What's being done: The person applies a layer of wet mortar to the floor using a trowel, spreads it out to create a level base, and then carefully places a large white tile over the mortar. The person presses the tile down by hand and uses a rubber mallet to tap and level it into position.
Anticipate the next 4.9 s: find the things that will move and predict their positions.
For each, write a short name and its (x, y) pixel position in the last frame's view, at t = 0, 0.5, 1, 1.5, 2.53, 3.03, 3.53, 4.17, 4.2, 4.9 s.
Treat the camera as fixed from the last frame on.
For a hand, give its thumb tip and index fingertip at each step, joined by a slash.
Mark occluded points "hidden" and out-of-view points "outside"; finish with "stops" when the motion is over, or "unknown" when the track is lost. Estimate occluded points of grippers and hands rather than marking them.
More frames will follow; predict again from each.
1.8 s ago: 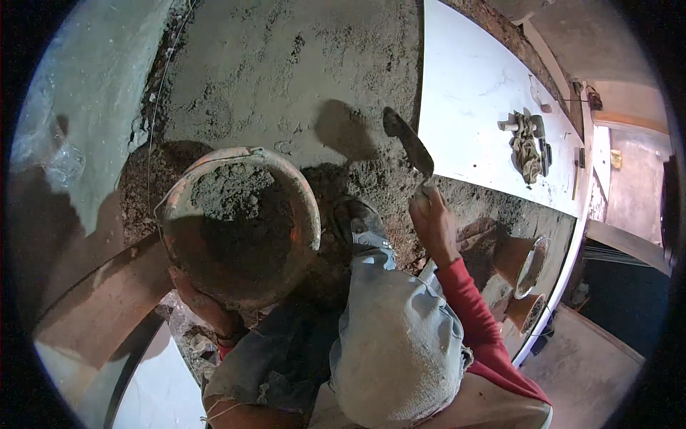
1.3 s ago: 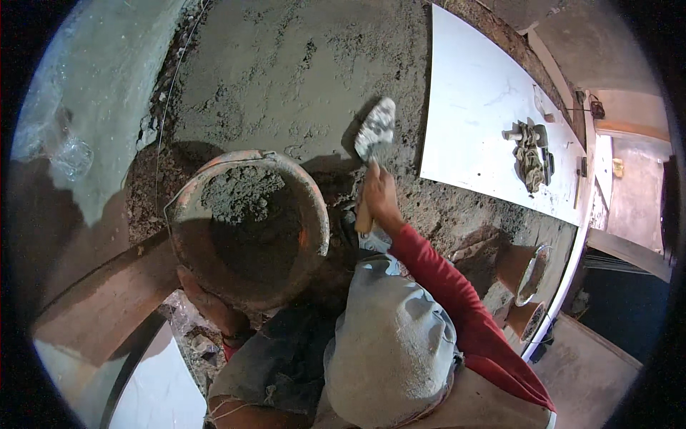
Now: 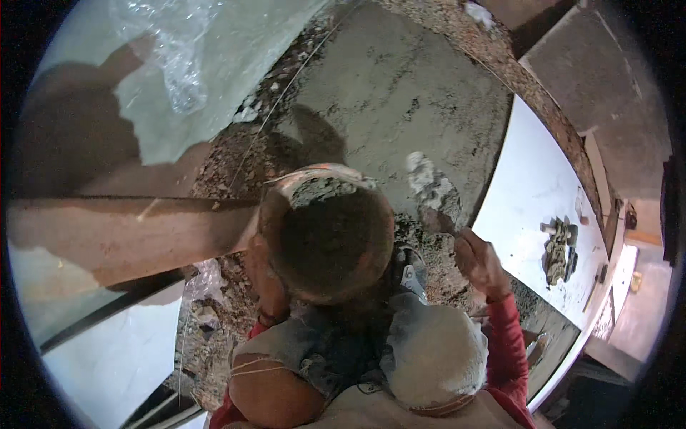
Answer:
orange mortar-stained bucket: (327, 234) (361, 226) (338, 221) (328, 234) (327, 236) (327, 232) (314, 245) (228, 378) (230, 385) outside
trowel with wooden handle: (442, 206) (378, 260) (390, 220) (443, 46) (408, 66) (378, 69) (400, 190) (198, 387) stops
left hand: (267, 238)/(270, 226) (312, 220)/(312, 202) (267, 242)/(271, 219) (259, 259)/(259, 247) (250, 260)/(255, 248) (260, 255)/(263, 248) (296, 273)/(288, 267) (252, 407)/(250, 401) (254, 415)/(253, 409) (271, 386)/(266, 387)
right hand: (454, 247)/(455, 236) (408, 269)/(408, 256) (448, 221)/(442, 223) (451, 67)/(455, 67) (422, 75)/(423, 73) (386, 84)/(392, 85) (445, 201)/(452, 196) (245, 174)/(246, 166) (232, 176)/(233, 167) (195, 179)/(190, 178)

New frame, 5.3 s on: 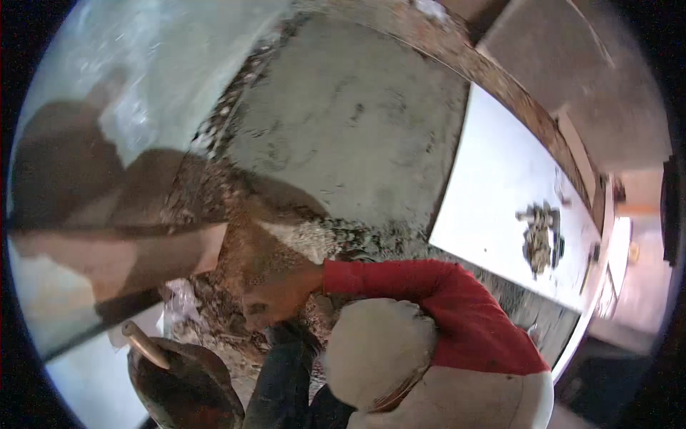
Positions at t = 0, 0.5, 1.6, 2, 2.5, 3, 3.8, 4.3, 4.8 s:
orange mortar-stained bucket: (188, 388) (335, 212) (433, 391) stops
left hand: (230, 325)/(222, 316) (252, 225)/(257, 201) (438, 366)/(437, 370) (289, 355)/(285, 307) (278, 417)/(231, 377) outside outside unknown
right hand: (252, 324)/(251, 310) (407, 262)/(400, 254) outside/(398, 428) (431, 326)/(468, 292) (354, 338)/(367, 312) (377, 418)/(390, 403) outside outside outside

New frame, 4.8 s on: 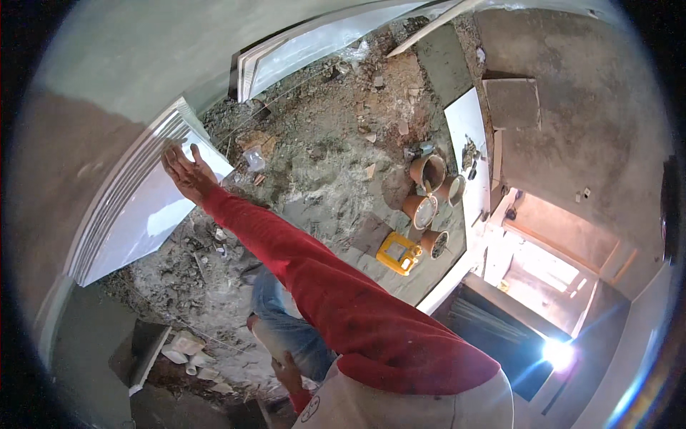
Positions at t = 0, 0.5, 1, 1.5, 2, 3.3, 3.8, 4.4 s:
left hand: (281, 351)/(273, 353) (139, 289)/(127, 287) (148, 270)/(131, 262) (229, 317)/(213, 306) (296, 206)/(275, 200) (435, 64)/(428, 62) (472, 83)/(460, 78) (400, 108)/(386, 126)
right hand: (181, 166)/(169, 150) (204, 166)/(190, 154) (184, 181)/(175, 155) (189, 203)/(184, 170) (412, 251)/(410, 250) (435, 183)/(432, 186) (489, 153)/(486, 155) (489, 89)/(485, 91)

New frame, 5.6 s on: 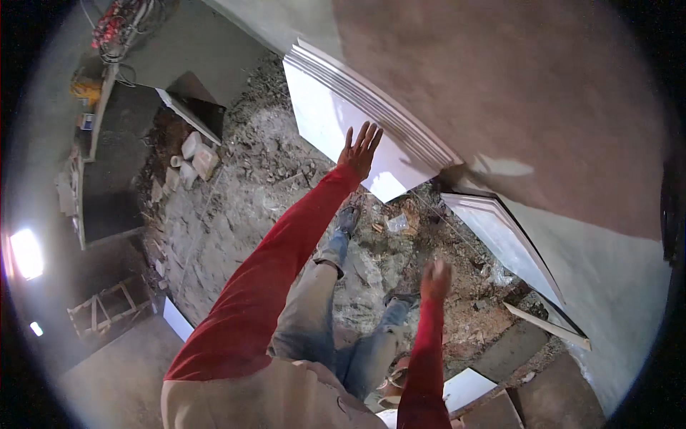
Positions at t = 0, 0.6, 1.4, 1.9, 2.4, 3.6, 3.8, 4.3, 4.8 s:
large white marble-look tile: (345, 127) (341, 129) (300, 199) (300, 213) (300, 213) (377, 329) (380, 328) (378, 322) (378, 312)
left hand: (367, 159)/(380, 133) (376, 150)/(387, 131) (279, 217)/(277, 215) (250, 215)/(259, 218) (234, 192)/(239, 194) (398, 359)/(397, 346) (401, 361)/(399, 350) (384, 349)/(380, 331) (385, 347)/(382, 334)
right hand: (430, 267)/(441, 260) (395, 177)/(417, 153) (323, 266)/(329, 256) (337, 276)/(352, 273) (345, 268)/(346, 267) (349, 419)/(339, 413) (350, 419)/(343, 414) (357, 417)/(347, 412) (356, 404)/(349, 398)

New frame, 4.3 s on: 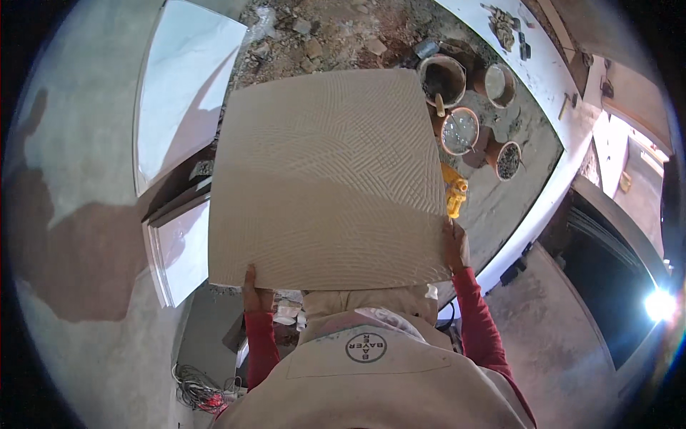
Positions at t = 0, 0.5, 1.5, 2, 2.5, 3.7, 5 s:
large white marble-look tile: (327, 180) (329, 179) (323, 165) (340, 149) (354, 125) hidden outside
left hand: (250, 268)/(254, 255) (248, 267)/(251, 258) (247, 261)/(251, 250) (246, 233)/(246, 223) (217, 188)/(229, 177) unknown
right hand: (447, 220)/(442, 228) (439, 204)/(431, 213) (431, 234)/(439, 224) (412, 238)/(411, 211) (450, 146)/(442, 137) outside (496, 14)/(492, 25)

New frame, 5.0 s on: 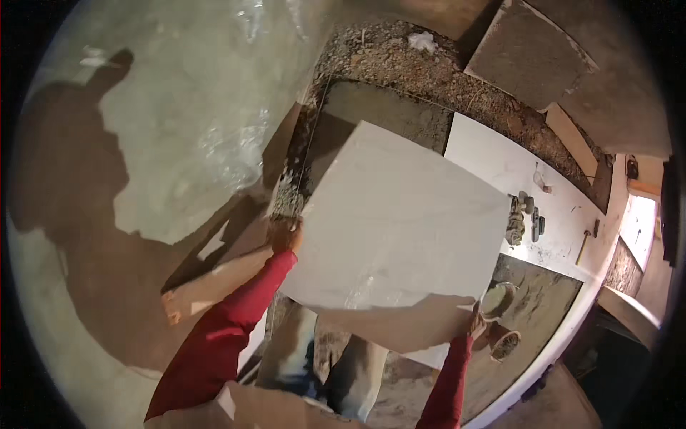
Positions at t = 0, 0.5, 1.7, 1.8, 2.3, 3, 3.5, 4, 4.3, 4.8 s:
large white marble-look tile: (394, 234) (375, 163) (378, 149) (378, 149) (376, 150) (375, 151) (382, 153) (384, 156) (394, 155) (388, 154)
left hand: (300, 228)/(295, 232) (294, 160)/(290, 161) (302, 144)/(299, 146) (301, 144)/(300, 145) (304, 144)/(302, 147) (303, 150)/(301, 152) (298, 143)/(295, 145) (313, 142)/(308, 138) (383, 115)/(384, 111) (412, 91)/(409, 89)
right hand: (472, 305)/(469, 309) (439, 203)/(434, 211) (436, 183)/(432, 192) (435, 183)/(432, 192) (436, 184)/(437, 189) (433, 190)/(436, 184) (410, 218)/(409, 231) (414, 217)/(412, 225) (456, 166)/(462, 166) (456, 162)/(466, 160)

